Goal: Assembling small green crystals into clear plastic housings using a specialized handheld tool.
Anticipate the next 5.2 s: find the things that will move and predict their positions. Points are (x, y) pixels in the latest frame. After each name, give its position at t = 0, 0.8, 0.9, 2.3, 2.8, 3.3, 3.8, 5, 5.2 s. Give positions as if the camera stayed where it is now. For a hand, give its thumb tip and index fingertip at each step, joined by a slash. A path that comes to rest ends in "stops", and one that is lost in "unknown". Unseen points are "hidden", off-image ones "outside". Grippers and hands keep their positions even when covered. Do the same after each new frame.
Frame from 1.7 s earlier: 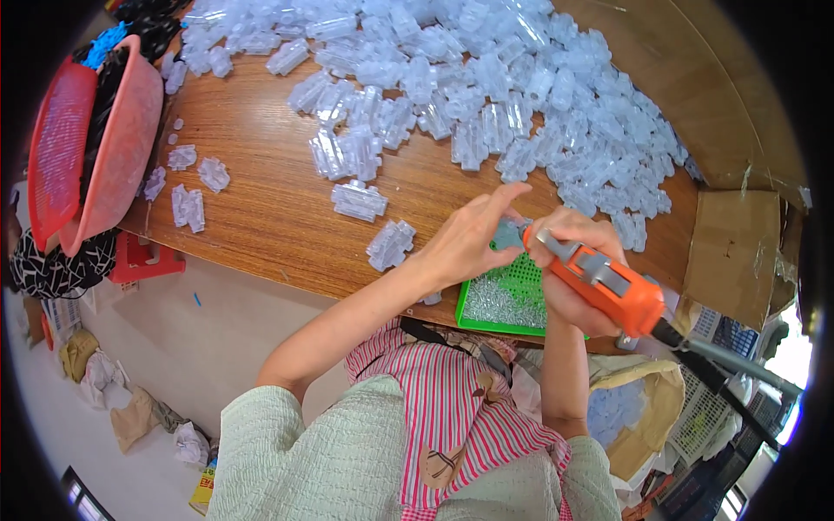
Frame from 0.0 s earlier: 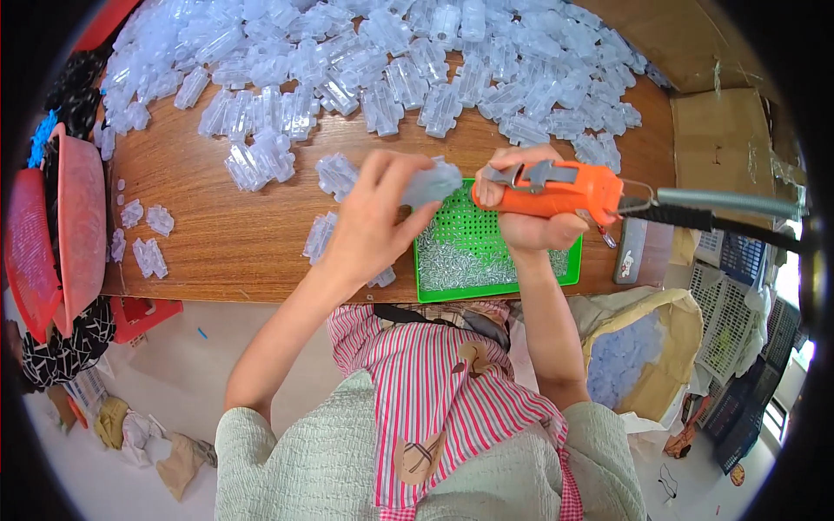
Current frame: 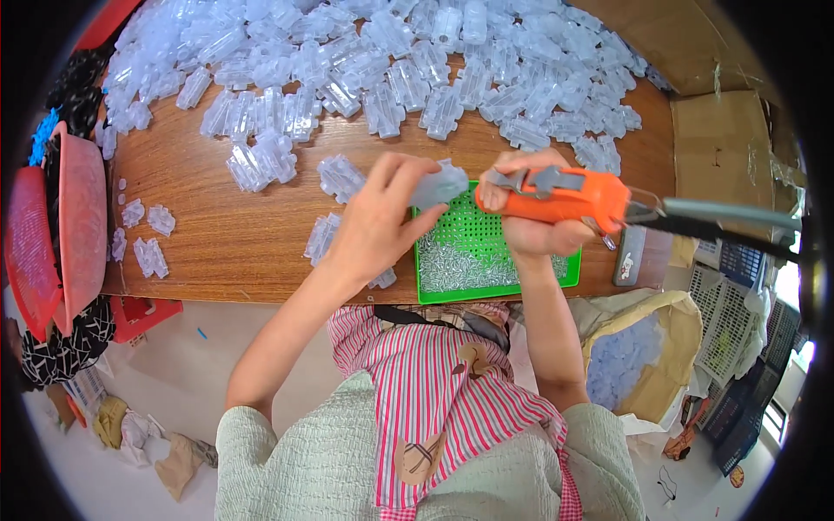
orange electric screwdriver: (555, 195) (574, 214) (570, 216) (563, 180) (607, 218) (570, 206) (545, 209) (551, 195) (550, 194)
clear plastic housing: (439, 186) (444, 191) (443, 191) (448, 194) (443, 191) (441, 191) (436, 191) (260, 237) (260, 237)
clear plastic housing: (276, 155) (276, 155) (276, 155) (276, 155) (276, 155) (276, 155) (276, 155) (377, 187) (385, 194)
left hand: (435, 209)/(427, 167) (455, 211)/(443, 171) (454, 211)/(443, 171) (442, 214)/(448, 167) (448, 211)/(434, 150) (453, 212)/(434, 149) (452, 210)/(436, 154) (361, 219)/(355, 175) (369, 220)/(377, 176)
right hand: (589, 244)/(500, 158) (628, 320)/(519, 168) (623, 319)/(513, 170) (599, 223)/(516, 151) (657, 315)/(575, 173) (631, 312)/(514, 162) (612, 297)/(490, 163) (591, 239)/(500, 163) (589, 240)/(502, 164)

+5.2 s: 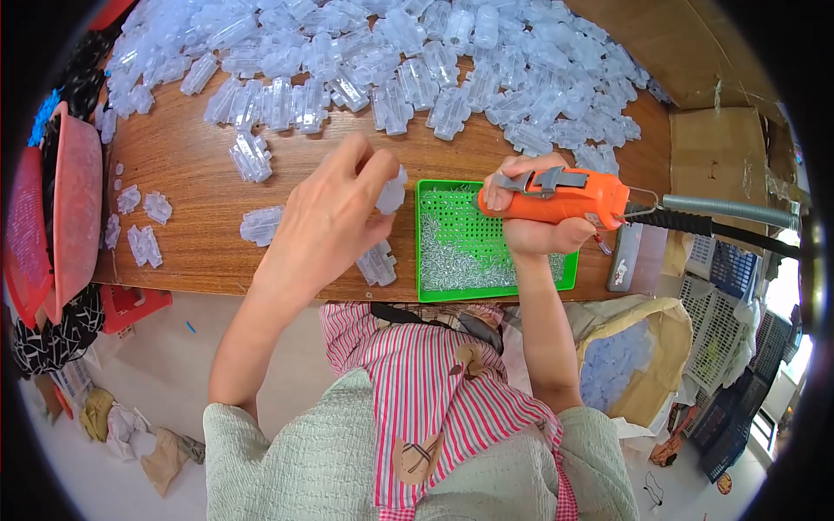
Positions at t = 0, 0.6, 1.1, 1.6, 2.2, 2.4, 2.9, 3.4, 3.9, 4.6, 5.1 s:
orange electric screwdriver: (555, 197) (571, 210) (592, 231) (548, 227) (630, 212) (607, 212) (571, 193) (549, 185) (603, 239) (564, 207) (535, 202)
clear plastic housing: (390, 190) (445, 187) (453, 192) (452, 192) (316, 183) (301, 192) stops
clear plastic housing: (250, 156) (250, 156) (250, 156) (250, 156) (250, 156) (250, 156) (325, 159) (424, 175) (439, 188) (434, 193) (432, 201)
left hand: (372, 216)/(384, 172) (433, 209)/(442, 158) (459, 213)/(442, 127) (464, 211)/(456, 135) (330, 196)/(302, 163) (279, 153)/(230, 151) (325, 174)/(318, 137) (426, 194)/(440, 139) (444, 220)/(446, 130) (444, 211)/(429, 105) (442, 214)/(453, 125)
right hand: (593, 242)/(508, 166) (615, 273)/(522, 173) (637, 338)/(545, 180) (502, 214)/(488, 182) (700, 287)/(608, 167) (672, 281)/(574, 172) (614, 240)/(519, 159) (588, 230)/(499, 159) (651, 331)/(565, 192) (629, 308)/(498, 163) (577, 257)/(467, 163)

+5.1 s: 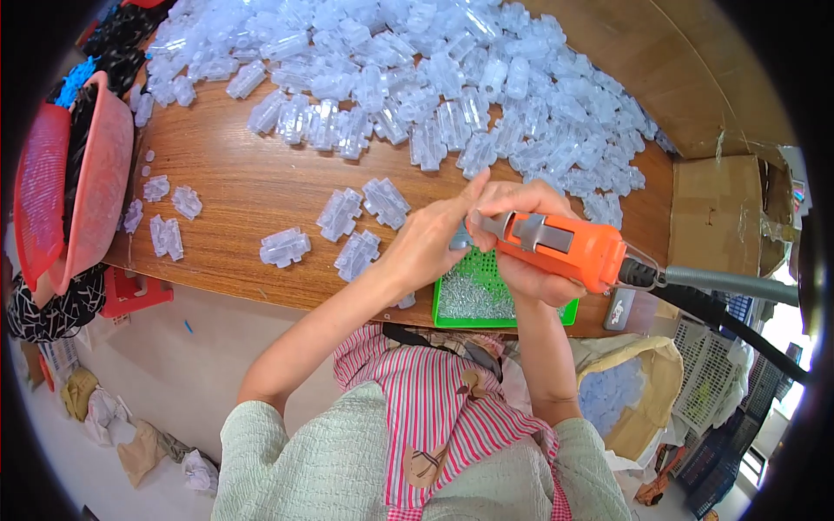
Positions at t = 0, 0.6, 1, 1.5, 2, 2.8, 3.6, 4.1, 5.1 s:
orange electric screwdriver: (554, 244) (607, 239) (586, 240) (562, 234) (561, 240) (618, 286) (605, 272) (577, 248) (615, 254)
clear plastic housing: (461, 236) (329, 174) stops
clear plastic housing: hidden hidden (434, 129) (462, 216) (460, 213) (452, 221) (469, 228) (464, 227) (362, 204)
left hand: (462, 248)/(483, 169) (420, 142)/(410, 92) (431, 144)/(441, 96) (450, 237)/(465, 191) (449, 234)/(461, 175) (451, 239)/(455, 167) (472, 254)/(471, 165) (473, 249)/(470, 167) (390, 110)/(366, 73)
right hand: (585, 290)/(501, 207) (656, 289)/(573, 206) (626, 284)/(545, 209) (600, 274)/(520, 205) (594, 282)/(521, 213) (659, 367)/(604, 250) (648, 351)/(580, 232) (615, 304)/(534, 215) (658, 308)/(586, 217)

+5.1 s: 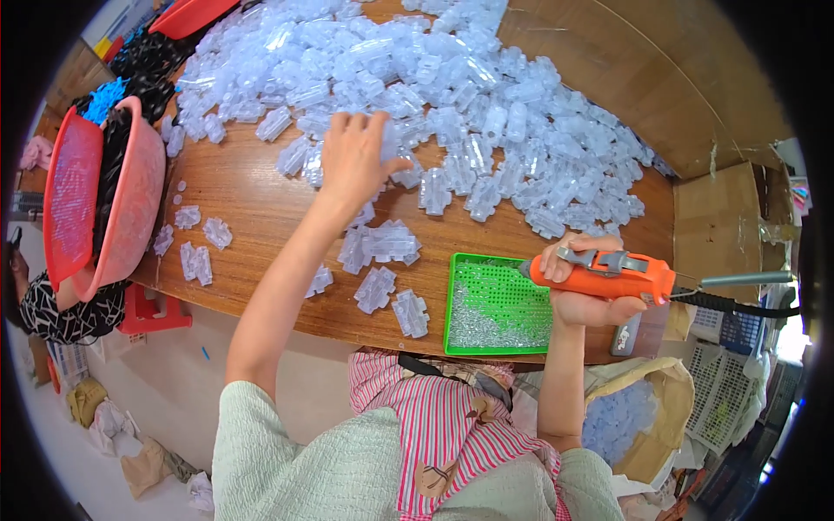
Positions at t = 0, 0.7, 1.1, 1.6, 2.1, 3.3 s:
orange electric screwdriver: (603, 275) (581, 268) (580, 264) (623, 306) (592, 281) (609, 282)
clear plastic housing: hidden (380, 139) (467, 227) (495, 255) (490, 263) (496, 313)
left hand: (402, 155)/(380, 121) (377, 149)/(363, 127) (455, 246)/(471, 205) (486, 274)/(499, 220) (484, 283)/(497, 217) (487, 332)/(496, 285)
right hand: (647, 320)/(576, 244) (608, 297)/(548, 240) (603, 295)/(547, 242) (660, 378)/(612, 274) (629, 362)/(559, 249) (639, 332)/(580, 252)

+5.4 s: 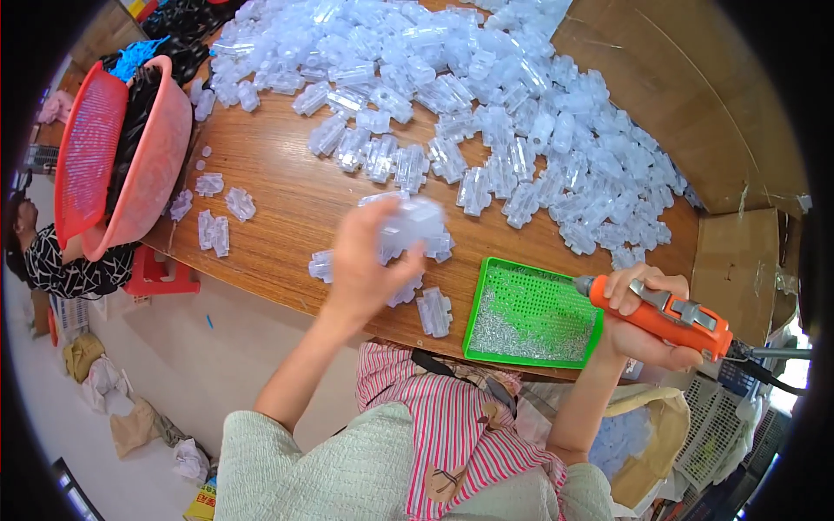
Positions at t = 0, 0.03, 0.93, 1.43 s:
orange electric screwdriver: (659, 314) (660, 314) (629, 304) (612, 296)
clear plastic housing: (413, 224) (387, 215) (339, 218) (339, 218)
clear plastic housing: (410, 168) (410, 168) (421, 161) (523, 278)
left hand: (421, 248)/(405, 202) (389, 232)/(364, 189) (421, 179)/(412, 153) (518, 291)/(524, 262)
right hand: (692, 381)/(651, 284) (691, 380)/(654, 285) (653, 338)/(604, 272) (630, 328)/(585, 267)

